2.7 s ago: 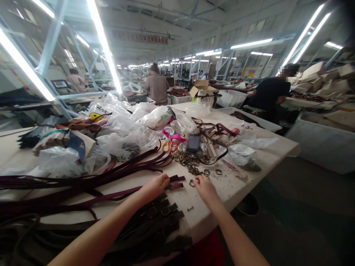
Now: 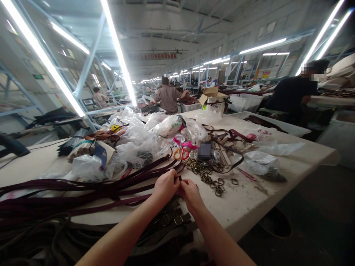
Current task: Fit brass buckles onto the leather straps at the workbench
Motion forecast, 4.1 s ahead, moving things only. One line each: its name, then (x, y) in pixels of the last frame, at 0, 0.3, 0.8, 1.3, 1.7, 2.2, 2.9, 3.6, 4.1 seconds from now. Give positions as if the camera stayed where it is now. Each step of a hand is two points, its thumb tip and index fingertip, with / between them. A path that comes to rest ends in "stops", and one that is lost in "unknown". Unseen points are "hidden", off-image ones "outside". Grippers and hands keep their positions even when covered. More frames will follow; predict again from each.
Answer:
maroon leather strap: hidden hidden hidden hidden (99, 195) (108, 197) (124, 194) (103, 195) (101, 194)
brass buckle: hidden hidden hidden hidden hidden hidden (217, 193) (180, 181) (173, 185)
left hand: (176, 179)/(176, 178) (174, 178)/(175, 178) (182, 187)/(183, 181) (158, 188)/(156, 192) (151, 178)/(153, 179) (169, 184)/(169, 188) (178, 187)/(176, 193) (173, 180)/(170, 186) (172, 181)/(173, 184)
right hand: (179, 180)/(181, 182) (177, 180)/(179, 181) (183, 180)/(185, 179) (196, 183)/(196, 177) (177, 191)/(176, 188) (179, 181)/(179, 186) (219, 191)/(222, 195) (183, 179)/(183, 185) (177, 182)/(177, 186)

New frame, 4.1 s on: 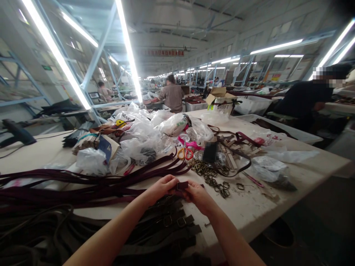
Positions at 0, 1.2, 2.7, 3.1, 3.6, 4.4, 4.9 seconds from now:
maroon leather strap: (111, 194) (102, 204) (126, 192) (120, 202) stops
maroon leather strap: hidden hidden (116, 185) (121, 187) (108, 190) (98, 195) (97, 197)
brass buckle: hidden hidden hidden hidden (192, 175) (170, 184) (170, 180)
left hand: (178, 181)/(179, 185) (170, 181)/(170, 180) (166, 178)/(166, 179) (178, 179)/(175, 181) (172, 176)/(170, 179) (168, 183)/(163, 187) (170, 180)/(167, 185)
right hand: (183, 183)/(183, 187) (172, 183)/(173, 184) (190, 189)/(187, 188) (214, 181)/(215, 181) (195, 175)/(195, 177) (170, 185)/(170, 186) (172, 181)/(172, 183)

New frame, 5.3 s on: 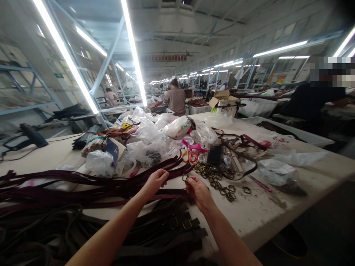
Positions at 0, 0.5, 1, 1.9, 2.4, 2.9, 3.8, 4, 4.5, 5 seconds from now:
maroon leather strap: (114, 193) (110, 195) (110, 196) (111, 194) (109, 194) (108, 194) (113, 202) (115, 203) (119, 194) (130, 195)
brass buckle: (185, 178) (182, 181) (178, 186) (184, 179) (174, 184) (171, 182) (184, 187) (192, 189) (190, 189) (188, 189)
maroon leather strap: hidden hidden hidden hidden hidden hidden hidden hidden (110, 185) (124, 184)
left hand: (170, 174)/(168, 177) (172, 176)/(170, 180) (176, 185)/(176, 182) (174, 177)/(172, 179) (174, 178)/(174, 185) (172, 177)/(171, 180) (182, 190)/(180, 186) (178, 188)/(176, 182) (162, 179)/(163, 177) (167, 178)/(168, 176)
right hand: (188, 178)/(188, 180) (184, 183)/(185, 180) (177, 184)/(176, 182) (186, 178)/(187, 179) (178, 185)/(178, 184) (173, 180)/(175, 182) (187, 183)/(188, 181) (199, 184)/(199, 181) (183, 187)/(182, 188) (195, 178)/(202, 169)

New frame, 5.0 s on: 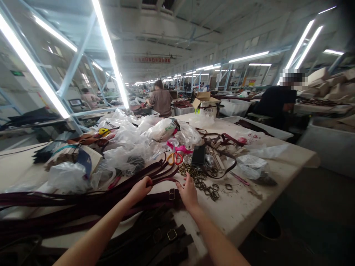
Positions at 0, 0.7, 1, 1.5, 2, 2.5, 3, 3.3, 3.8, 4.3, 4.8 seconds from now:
maroon leather strap: (97, 200) (98, 209) (93, 211) (88, 213) (83, 218) (85, 218) (85, 218) (90, 212) (85, 215) (84, 217) (81, 219)
brass buckle: hidden hidden (185, 181) (178, 183) (170, 195) (171, 193) (171, 194) (181, 187) (178, 187) (171, 193) (163, 189)
left hand: (150, 186)/(151, 184) (174, 192)/(173, 195) (170, 183)/(168, 187) (167, 182)/(164, 188) (169, 194)/(168, 194) (170, 193)/(170, 195) (173, 194)/(170, 195) (169, 184)/(167, 194) (168, 185)/(165, 192) (171, 190)/(175, 187) (161, 185)/(159, 186)
right hand: (179, 182)/(186, 172) (199, 182)/(195, 184) (188, 183)/(187, 183) (181, 184)/(182, 184) (169, 194)/(168, 190) (172, 194)/(174, 192) (173, 194)/(174, 195) (183, 186)/(184, 186) (180, 187)/(179, 187) (171, 189)/(174, 188) (163, 189)/(164, 189)

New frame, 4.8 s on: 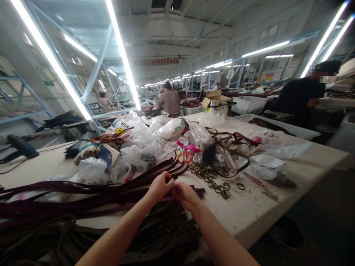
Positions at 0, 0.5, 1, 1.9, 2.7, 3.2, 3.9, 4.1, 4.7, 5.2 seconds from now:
maroon leather strap: (111, 199) (108, 203) (106, 208) (118, 202) (127, 201) (127, 201) hidden hidden hidden hidden
brass buckle: (175, 183) (175, 182) (175, 188) (184, 189) hidden hidden hidden hidden hidden hidden
maroon leather strap: hidden hidden hidden hidden (128, 190) (124, 193) (111, 196) (114, 194) stops
left hand: (173, 179)/(171, 180) (173, 180)/(171, 186) (176, 191)/(172, 195) (165, 186)/(165, 188) (184, 189)/(188, 179) (194, 191)/(190, 198) (182, 180)/(181, 184) (183, 179)/(182, 185) (183, 183)/(182, 186) (182, 180)/(182, 181)
right hand: (175, 183)/(176, 183) (175, 184)/(176, 185) (176, 187)/(177, 189) (194, 183)/(190, 179) (195, 179)/(193, 179) (220, 188)/(216, 189) (185, 184)/(184, 184) (187, 181)/(187, 181) (190, 181)/(190, 182) (182, 181)/(184, 182)

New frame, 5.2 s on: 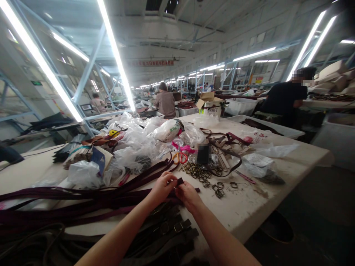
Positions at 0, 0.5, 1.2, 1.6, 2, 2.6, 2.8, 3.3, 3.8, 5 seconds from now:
maroon leather strap: (105, 197) (100, 202) (106, 205) (114, 201) stops
maroon leather strap: hidden hidden hidden (107, 189) (115, 190) (113, 193) (112, 194) (112, 195) (111, 196) (106, 199)
brass buckle: hidden hidden hidden hidden hidden hidden hidden (197, 178) (186, 186) (180, 184)
left hand: (176, 181)/(177, 183) (168, 181)/(166, 184) (177, 191)/(178, 186) (156, 181)/(155, 179) (168, 186)/(174, 181) unknown
right hand: (176, 182)/(179, 183) (172, 182)/(173, 185) (185, 184)/(186, 181) (198, 186)/(197, 185) (194, 181)/(196, 178) (213, 185)/(212, 185) (214, 182)/(210, 185) (199, 178)/(201, 175) (192, 187)/(191, 185) (179, 186)/(181, 187)

